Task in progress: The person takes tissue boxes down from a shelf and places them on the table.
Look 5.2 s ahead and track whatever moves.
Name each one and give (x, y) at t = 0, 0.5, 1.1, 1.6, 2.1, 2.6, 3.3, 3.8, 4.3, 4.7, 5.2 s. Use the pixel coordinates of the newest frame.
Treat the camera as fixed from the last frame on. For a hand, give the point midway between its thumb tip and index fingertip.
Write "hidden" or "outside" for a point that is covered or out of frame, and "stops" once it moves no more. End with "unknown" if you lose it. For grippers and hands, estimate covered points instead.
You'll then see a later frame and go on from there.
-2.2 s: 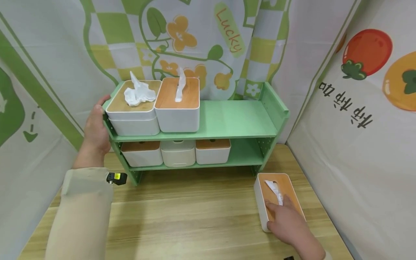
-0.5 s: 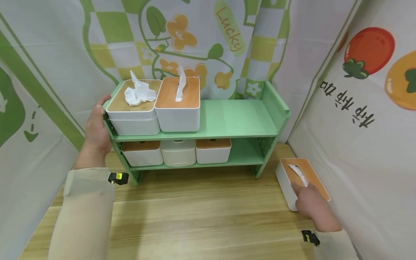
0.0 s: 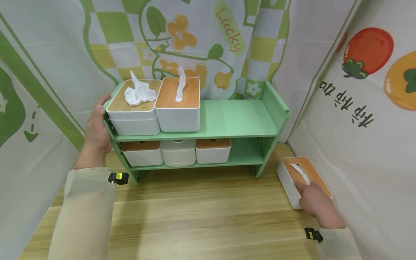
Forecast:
right hand: (292, 188) (294, 186) (295, 185) (295, 185) (292, 185) (281, 174) (242, 157) (214, 136) (189, 120) (183, 113) (184, 112)

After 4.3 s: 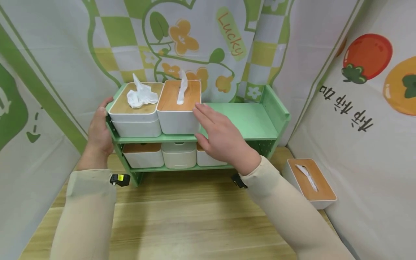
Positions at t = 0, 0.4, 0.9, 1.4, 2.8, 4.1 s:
white tissue box with orange wooden lid: (179, 107) (179, 107) (182, 109) (190, 110) (229, 113) (243, 115)
right hand: (190, 122) (185, 115) (185, 115) (192, 116) (227, 119) (234, 120)

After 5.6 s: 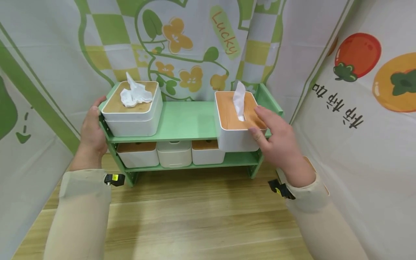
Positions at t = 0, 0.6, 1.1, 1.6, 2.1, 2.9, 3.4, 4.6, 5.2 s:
white tissue box with orange wooden lid: (240, 121) (240, 121) (241, 121) (241, 122) (241, 123) (240, 126) (240, 128) (249, 153) (248, 164)
right hand: (245, 120) (258, 130) (255, 129) (253, 126) (253, 122) (248, 122) (249, 124) (259, 153) (257, 162)

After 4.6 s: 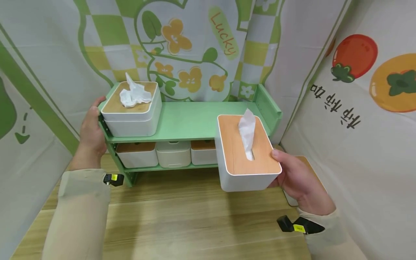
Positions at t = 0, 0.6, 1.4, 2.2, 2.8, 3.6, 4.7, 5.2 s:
white tissue box with orange wooden lid: (247, 152) (246, 164) (247, 181) (244, 202) (241, 204) (245, 203) stops
right hand: (257, 153) (256, 161) (256, 178) (252, 195) (249, 199) (252, 199) (230, 214) (232, 220)

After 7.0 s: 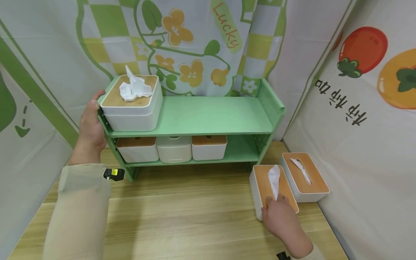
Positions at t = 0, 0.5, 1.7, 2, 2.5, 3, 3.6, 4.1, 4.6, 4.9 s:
right hand: (258, 205) (262, 203) (265, 202) (264, 202) (264, 206) (256, 186) (227, 156) (212, 132) (182, 127) (164, 122)

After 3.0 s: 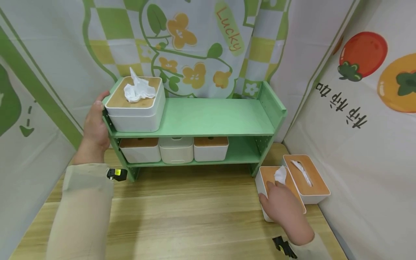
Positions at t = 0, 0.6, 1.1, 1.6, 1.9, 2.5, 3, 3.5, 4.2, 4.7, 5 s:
white tissue box with bamboo lid and crumpled tissue: (135, 105) (135, 105) (135, 105) (135, 105) (135, 105) (135, 105) (136, 105) (139, 107) (142, 108) (156, 109) (169, 109)
right hand: (258, 188) (229, 157) (214, 133) (185, 128) (168, 123) (144, 116) (143, 116) (141, 118) (143, 117) (158, 118) (172, 117)

